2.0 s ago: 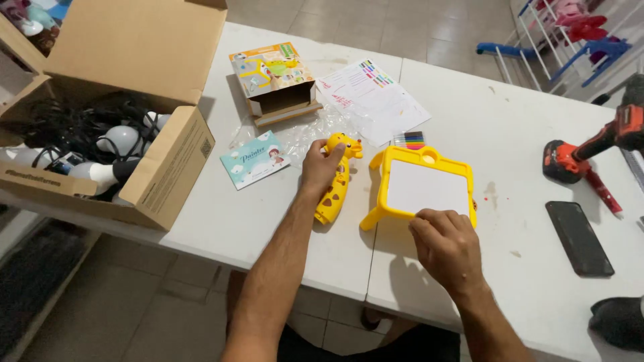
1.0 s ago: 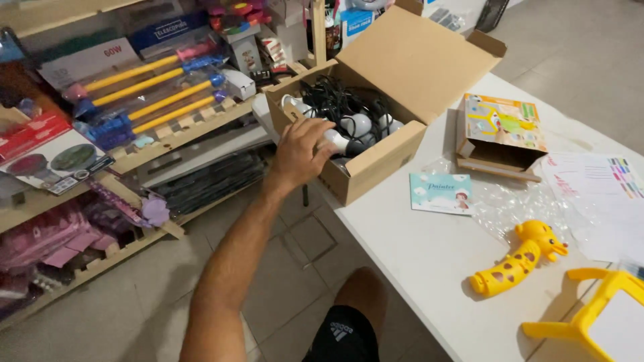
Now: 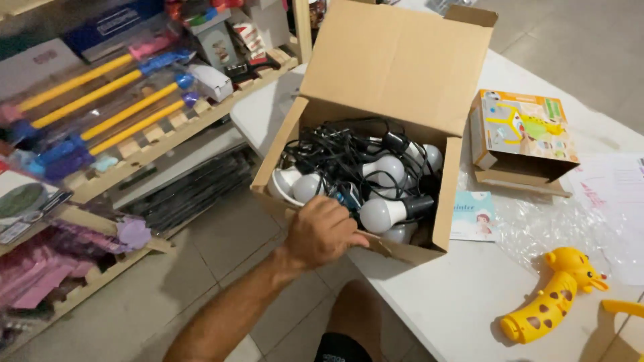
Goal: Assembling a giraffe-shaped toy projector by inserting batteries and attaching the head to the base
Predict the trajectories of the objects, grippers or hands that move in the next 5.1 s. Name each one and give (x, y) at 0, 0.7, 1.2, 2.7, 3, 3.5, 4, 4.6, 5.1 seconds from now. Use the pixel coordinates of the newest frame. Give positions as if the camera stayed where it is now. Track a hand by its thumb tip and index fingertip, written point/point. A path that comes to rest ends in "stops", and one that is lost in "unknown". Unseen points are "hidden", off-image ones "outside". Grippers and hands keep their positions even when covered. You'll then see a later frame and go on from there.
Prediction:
white light bulb: (379, 214) (398, 181) (408, 165) (392, 176) (392, 176) (394, 180) (400, 178) stops
black and blue AA battery: hidden hidden hidden hidden hidden hidden (384, 196) (392, 186) (411, 181)
left hand: (373, 241)/(346, 232) (358, 235)/(368, 229) (360, 221)/(364, 233) (368, 220)/(366, 222) (377, 223)/(373, 227) (373, 217)/(367, 219) (390, 214)/(382, 205) (356, 223)/(348, 233) (370, 229)/(355, 228)

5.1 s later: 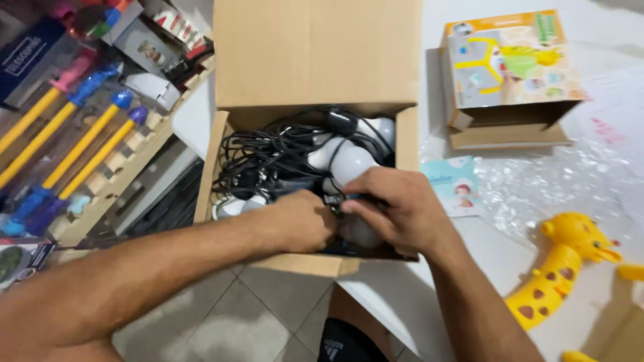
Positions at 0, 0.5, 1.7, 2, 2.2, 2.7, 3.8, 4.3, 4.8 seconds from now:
yellow giraffe projector: (556, 274) (556, 274) (554, 270) (531, 320) (535, 339) (535, 336) (491, 274) (510, 314) (502, 343)
black and blue AA battery: (337, 200) (452, 309) outside outside outside outside hidden outside outside
black and blue AA battery: hidden (446, 324) hidden hidden hidden hidden hidden outside outside
left hand: (332, 236)/(318, 236) (361, 317)/(361, 295) outside/(555, 314) outside outside outside/(549, 351) (494, 320)/(515, 308) outside/(555, 361) outside
right hand: (344, 203)/(341, 193) (471, 320)/(471, 296) outside outside outside outside outside outside outside

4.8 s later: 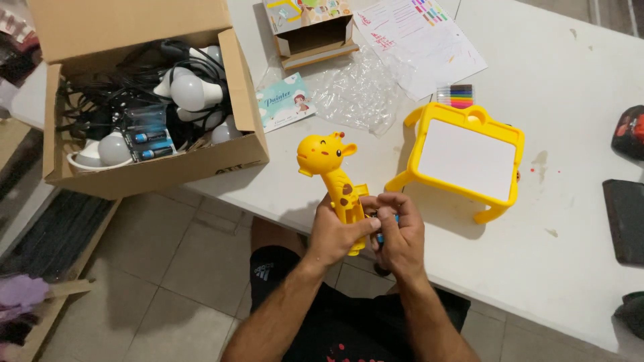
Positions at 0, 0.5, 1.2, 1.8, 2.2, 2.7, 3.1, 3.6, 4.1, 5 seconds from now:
yellow giraffe projector: (340, 188) (332, 187) (358, 185) (358, 184) (360, 183) (358, 180) (362, 178) (362, 173) (372, 188) (343, 175)
black and blue AA battery: (387, 216) (382, 215) (360, 220) (358, 221) (358, 220) (359, 217) (361, 213) (361, 209) (355, 207) (347, 205)
black and blue AA battery: (380, 238) (418, 231) hidden hidden hidden hidden hidden hidden (391, 218) (391, 208)
left hand: (382, 228)/(364, 202) (373, 215)/(356, 193) (335, 188)/(379, 185) (340, 186)/(378, 191) (341, 189)/(384, 196) (342, 185)/(379, 186) (350, 182)/(384, 182) (342, 173)/(384, 181) (383, 231)/(375, 199) (326, 168)/(361, 183)
right hand: (383, 206)/(381, 198) (396, 222)/(403, 213) (362, 220)/(364, 217) (369, 231)/(363, 215) (371, 240)/(360, 215) (371, 231)/(365, 213) (365, 228)/(364, 225) (376, 226)/(367, 213) (426, 202)/(370, 189) (395, 209)/(386, 186)

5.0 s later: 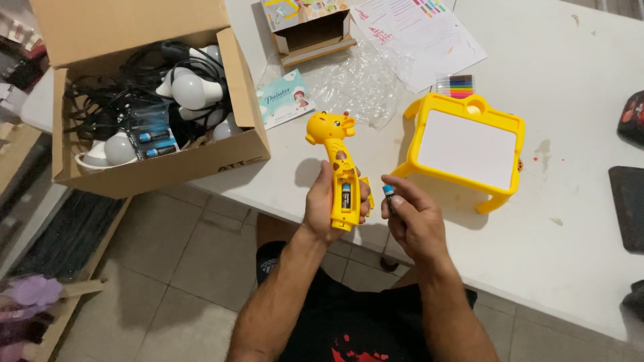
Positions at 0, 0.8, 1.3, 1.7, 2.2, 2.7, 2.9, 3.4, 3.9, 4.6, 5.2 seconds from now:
yellow giraffe projector: (341, 167) (349, 169) (352, 172) (359, 174) (373, 181) (370, 178) (358, 174) (358, 173) (360, 173) (365, 174) (364, 170)
black and blue AA battery: (346, 196) (352, 200) (355, 206) hidden hidden hidden hidden hidden hidden hidden hidden
black and blue AA battery: (390, 198) (388, 197) (363, 204) (361, 208) (370, 216) (365, 214) (357, 203) (356, 204) (357, 207) (360, 218) (362, 212)
black and blue AA battery: hidden hidden hidden hidden hidden (405, 210) (427, 208) (406, 209) (396, 210) (396, 206) (395, 198)
left hand: (325, 160)/(359, 174) (330, 168)/(366, 182) (338, 172)/(371, 175) (345, 176)/(379, 177) (359, 191)/(392, 185) (369, 201)/(381, 174) (366, 215)/(360, 167) (360, 213)/(360, 160) (362, 211)/(363, 160) (361, 194)/(361, 157) (361, 183)/(361, 153)
right hand: (394, 199)/(385, 177) (377, 206)/(390, 177) (363, 210)/(373, 207) (360, 220)/(364, 220) (357, 234)/(394, 195) (368, 220)/(396, 178) (408, 213)/(420, 178) (400, 219)/(408, 191) (398, 225)/(398, 196) (409, 205)/(404, 195) (386, 206)/(398, 183)

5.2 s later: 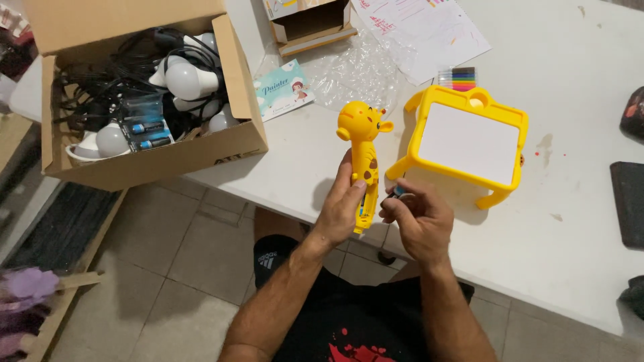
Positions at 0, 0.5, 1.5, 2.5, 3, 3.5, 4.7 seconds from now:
yellow giraffe projector: (364, 165) (365, 168) (365, 168) (317, 159) (319, 160) (349, 170) (357, 169)
yellow spotted battery cover: hidden hidden hidden (362, 189) (370, 193) (351, 203) (366, 207)
black and blue AA battery: (361, 208) (364, 207) (368, 204) (325, 193) (327, 194) hidden (355, 204)
black and blue AA battery: (395, 194) (371, 201) (376, 198) (332, 190) (334, 192) hidden hidden
left hand: (361, 179)/(361, 148) (362, 181)/(359, 148) (349, 174)/(375, 161) (301, 165)/(334, 158) (302, 165)/(336, 157) (338, 173)/(366, 170) (348, 171)/(371, 174)
right hand: (386, 203)/(399, 179) (368, 194)/(377, 186) (373, 205)/(385, 187) (361, 207)/(377, 186) (389, 192)/(380, 184) (355, 201)/(356, 173) (370, 198)/(367, 186)

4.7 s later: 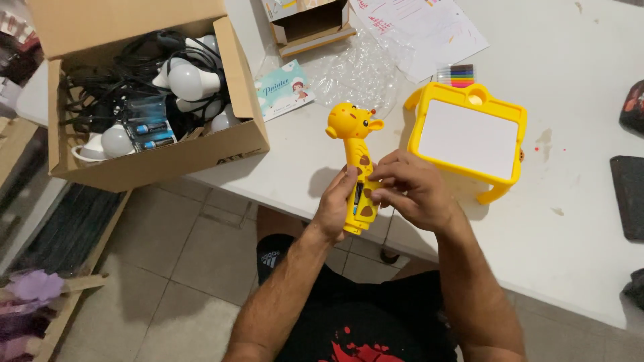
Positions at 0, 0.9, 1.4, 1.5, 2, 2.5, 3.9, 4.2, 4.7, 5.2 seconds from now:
yellow giraffe projector: (358, 164) (367, 166) (370, 168) (371, 170) (370, 169) (400, 167) (520, 72) (516, 77) stops
left hand: (350, 165)/(372, 169) (356, 165)/(387, 173) (357, 167)/(389, 176) (358, 169)/(389, 175) (385, 199)/(379, 167) (393, 204)/(391, 151) (463, 111)/(462, 92) (457, 100)/(464, 96) (489, 76)/(479, 90) (476, 51)/(480, 53)
right hand: (371, 192)/(369, 180) (373, 202)/(375, 176) (373, 207)/(386, 177) (371, 213)/(386, 178) (375, 224)/(383, 174) (404, 207)/(404, 171) (494, 85)/(507, 64) (492, 88)/(504, 69) (495, 92)/(500, 70) (500, 99)/(520, 65)

